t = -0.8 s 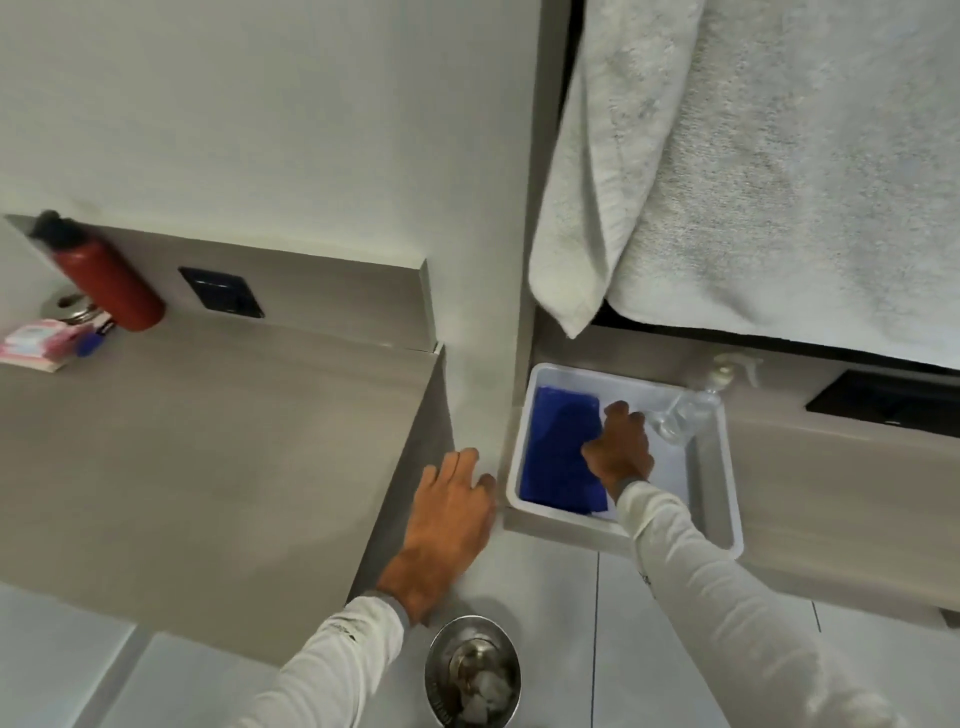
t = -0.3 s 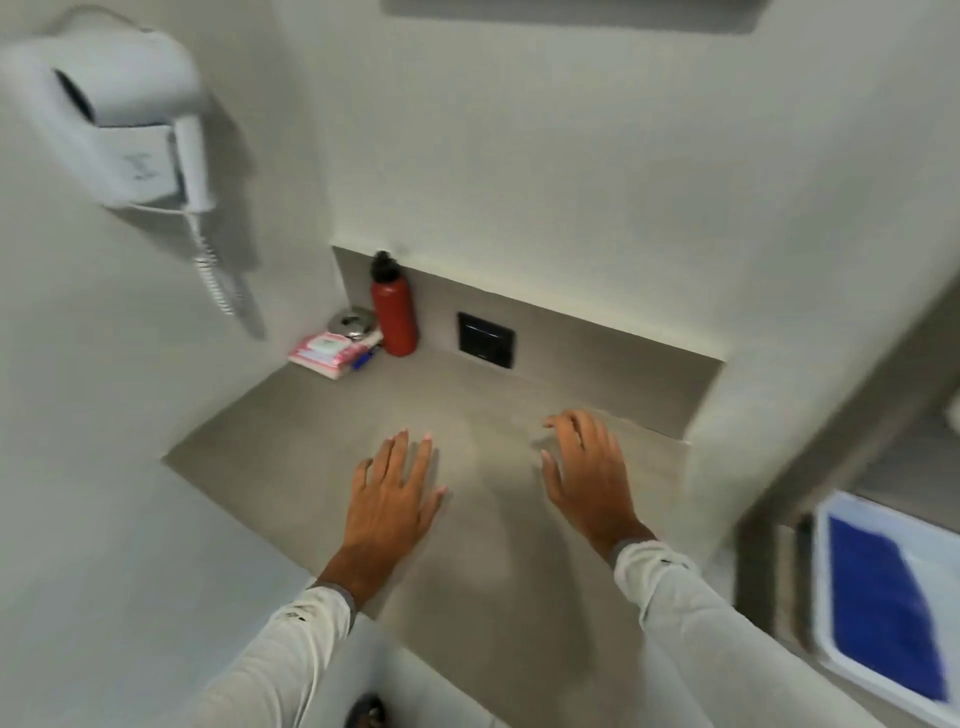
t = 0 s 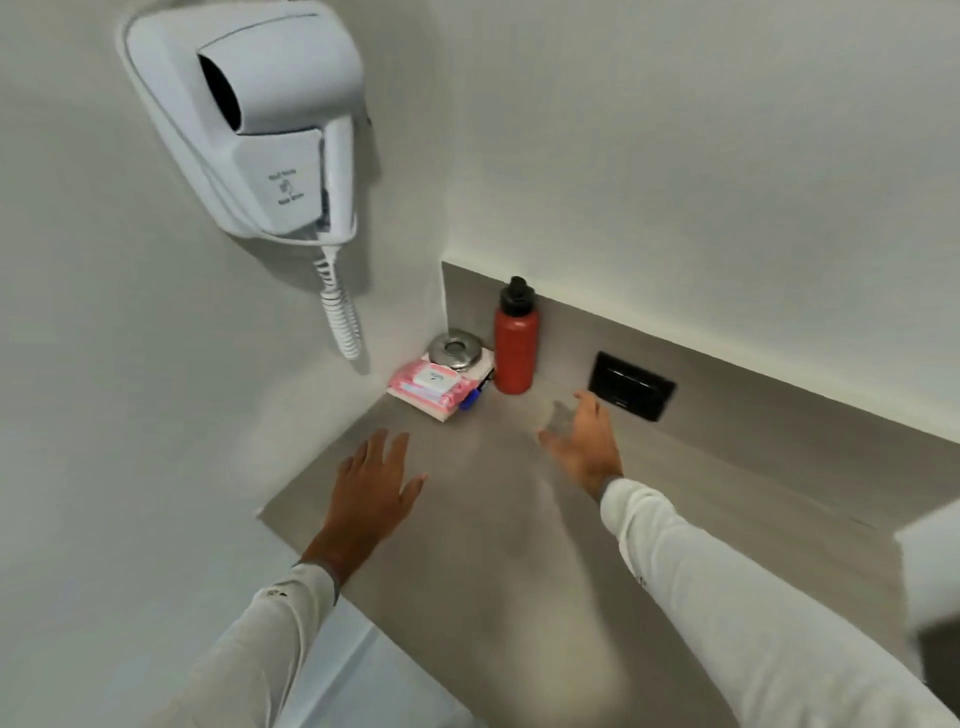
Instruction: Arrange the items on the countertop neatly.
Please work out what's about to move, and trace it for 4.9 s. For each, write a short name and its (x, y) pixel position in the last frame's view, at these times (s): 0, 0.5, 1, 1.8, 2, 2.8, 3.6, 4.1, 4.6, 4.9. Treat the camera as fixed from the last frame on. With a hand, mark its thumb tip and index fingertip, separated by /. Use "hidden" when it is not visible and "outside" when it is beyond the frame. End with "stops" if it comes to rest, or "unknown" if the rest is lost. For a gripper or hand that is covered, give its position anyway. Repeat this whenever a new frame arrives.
red water bottle: (516, 341) (511, 334) (555, 368) (827, 485) (829, 484) (822, 481) stops
pink wet wipes pack: (432, 384) (453, 386) (465, 394) (664, 482) (673, 479) (617, 448) (530, 518) stops
white paperback book: (447, 393) (447, 393) (447, 393) (447, 393) (447, 393) (445, 379) (535, 423) (534, 421) (552, 430) (567, 437)
round steel ashtray: (454, 350) (454, 350) (454, 350) (454, 350) (454, 350) (454, 350) (542, 388) (520, 388) (457, 366) (452, 357)
marker with blue cap: (477, 392) (477, 392) (477, 392) (477, 392) (477, 392) (477, 392) (477, 392) (602, 431) (628, 443) (647, 451)
left hand: (423, 478)/(398, 450) (425, 376)/(457, 354) (453, 409)/(469, 367) (693, 488)/(647, 435) (711, 489)/(649, 443) (459, 392)/(431, 356) (532, 421)/(520, 394) (527, 417)/(519, 370) (464, 393)/(454, 358) (546, 464)/(550, 443)
right hand: (538, 434)/(573, 399) (476, 334)/(526, 313) (533, 365)/(574, 336) (795, 475)/(857, 459) (794, 476)/(866, 462) (589, 467)/(622, 444) (561, 467)/(583, 452) (525, 435)/(558, 417) (543, 448)/(577, 429) (556, 458)/(589, 437)

